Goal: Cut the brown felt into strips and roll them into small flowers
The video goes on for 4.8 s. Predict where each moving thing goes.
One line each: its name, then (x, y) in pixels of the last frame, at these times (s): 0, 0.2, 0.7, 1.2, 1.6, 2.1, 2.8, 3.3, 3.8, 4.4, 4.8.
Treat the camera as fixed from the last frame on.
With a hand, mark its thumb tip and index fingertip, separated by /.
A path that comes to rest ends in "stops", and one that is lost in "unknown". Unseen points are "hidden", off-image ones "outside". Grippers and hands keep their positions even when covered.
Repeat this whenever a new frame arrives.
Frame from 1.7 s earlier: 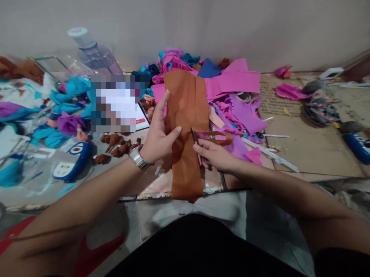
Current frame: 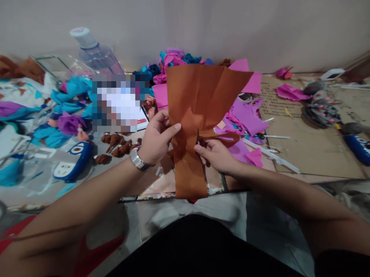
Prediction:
brown felt sheet: (192, 123) (190, 123) (189, 128) (188, 130) (187, 130) (187, 130) (186, 130) (185, 138) stops
left hand: (182, 127)/(178, 117) (178, 127)/(177, 114) (182, 126)/(173, 104) (182, 126)/(173, 100) (181, 126)/(172, 101) (181, 126)/(172, 100) (183, 128)/(167, 95) (190, 134)/(188, 114) (189, 135)/(186, 109) stops

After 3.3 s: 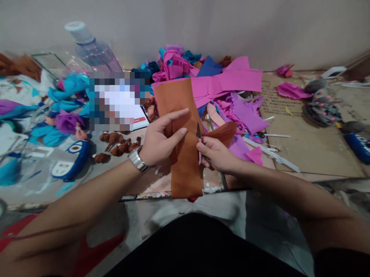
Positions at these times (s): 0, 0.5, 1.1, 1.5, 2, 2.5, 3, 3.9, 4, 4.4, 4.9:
left hand: (189, 132)/(188, 112) (189, 133)/(185, 107) (189, 133)/(186, 108) (189, 133)/(185, 108) (190, 136)/(187, 109) (190, 136)/(186, 108) (191, 136)/(186, 108) (191, 137)/(186, 107) (191, 137)/(187, 108) (190, 138)/(185, 108) (179, 125)/(162, 89)

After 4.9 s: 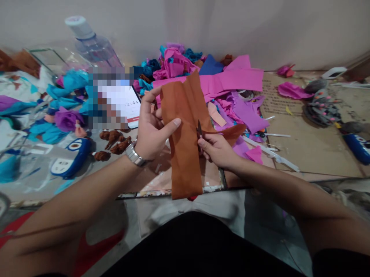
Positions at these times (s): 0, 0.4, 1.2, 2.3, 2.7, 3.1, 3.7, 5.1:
brown felt sheet: (186, 135) (184, 141) (186, 147) stops
small pink-handled scissors: (201, 137) (199, 140) (200, 142) (202, 142) (199, 144) (198, 144) (197, 146) (200, 144)
left hand: (180, 123)/(163, 86) (178, 119)/(166, 93) (176, 113)/(169, 103) (184, 122)/(181, 122) (186, 126)/(183, 124) (187, 128)/(184, 126) (190, 130)/(181, 122) (188, 127)/(179, 120)
right hand: (196, 138)/(201, 149) (196, 141)/(202, 154) (197, 142)/(201, 153) (200, 146)/(200, 153) (196, 149)/(196, 155) (195, 149)/(196, 155) (194, 153)/(192, 153) (198, 147)/(202, 158)

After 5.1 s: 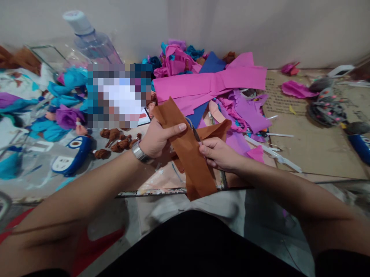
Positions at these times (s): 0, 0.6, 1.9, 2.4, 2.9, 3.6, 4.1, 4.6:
brown felt sheet: (188, 147) (188, 147) (190, 148) (190, 148) (192, 142) (191, 141) (189, 137) (188, 137)
small pink-handled scissors: (201, 143) (200, 142) (201, 141) (201, 141) (204, 139) (205, 134) (202, 137) (202, 137)
left hand: (189, 126)/(180, 119) (189, 126)/(178, 118) (190, 129)/(180, 119) (192, 130)/(180, 119) (181, 116)/(168, 104) (187, 121)/(179, 109) (183, 120)/(173, 105) (183, 120)/(173, 105)
right hand: (199, 147)/(202, 158) (198, 147)/(204, 157) (200, 145)/(205, 156) (200, 145)/(207, 156) (201, 140)/(204, 151) (202, 136)/(200, 145) (199, 140)/(202, 150) (198, 139)/(204, 151)

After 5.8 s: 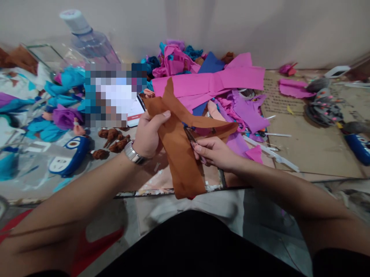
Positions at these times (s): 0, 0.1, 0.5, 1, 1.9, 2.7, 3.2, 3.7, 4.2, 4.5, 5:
brown felt sheet: (179, 140) (179, 140) (182, 144) (181, 145) (184, 150) (185, 153) (190, 152) (187, 150) (185, 147) stops
small pink-handled scissors: (193, 142) (192, 142) (194, 141) (194, 140) (198, 136) (196, 138) (198, 137) (195, 138) (199, 135) (199, 134) (196, 145)
left hand: (172, 111)/(169, 112) (172, 112)/(169, 110) (180, 118)/(180, 116) (180, 119)/(176, 116) (176, 124)/(172, 98) (177, 131)/(188, 109) (179, 118)/(177, 104) (178, 116)/(178, 113) (176, 129)/(184, 107) (179, 132)/(185, 107) (179, 135)/(188, 105)
right hand: (192, 146)/(197, 159) (192, 146)/(198, 158) (192, 145)/(199, 155) (193, 144)/(196, 151) (196, 140)/(197, 146) (196, 140)/(203, 154) (197, 138)/(203, 151) (196, 141)/(203, 155) (201, 131)/(199, 147) (202, 132)/(200, 147) (193, 156)/(200, 151)

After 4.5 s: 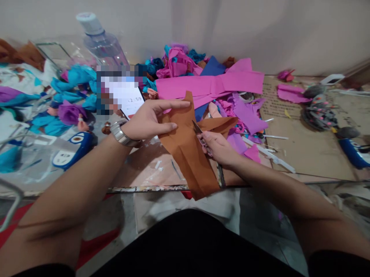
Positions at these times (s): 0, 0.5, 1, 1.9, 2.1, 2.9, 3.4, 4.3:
small pink-handled scissors: (201, 133) (198, 142) (198, 137) stops
left hand: (182, 130)/(189, 106) (183, 132)/(192, 104) (179, 138)/(193, 105) (183, 136)/(195, 105) (183, 136)/(195, 104) (181, 137)/(194, 104) (179, 138)/(194, 103) (178, 140)/(194, 103)
right hand: (203, 131)/(201, 146) (195, 152)/(201, 149) (199, 137)/(198, 147) (198, 133)/(199, 148) stops

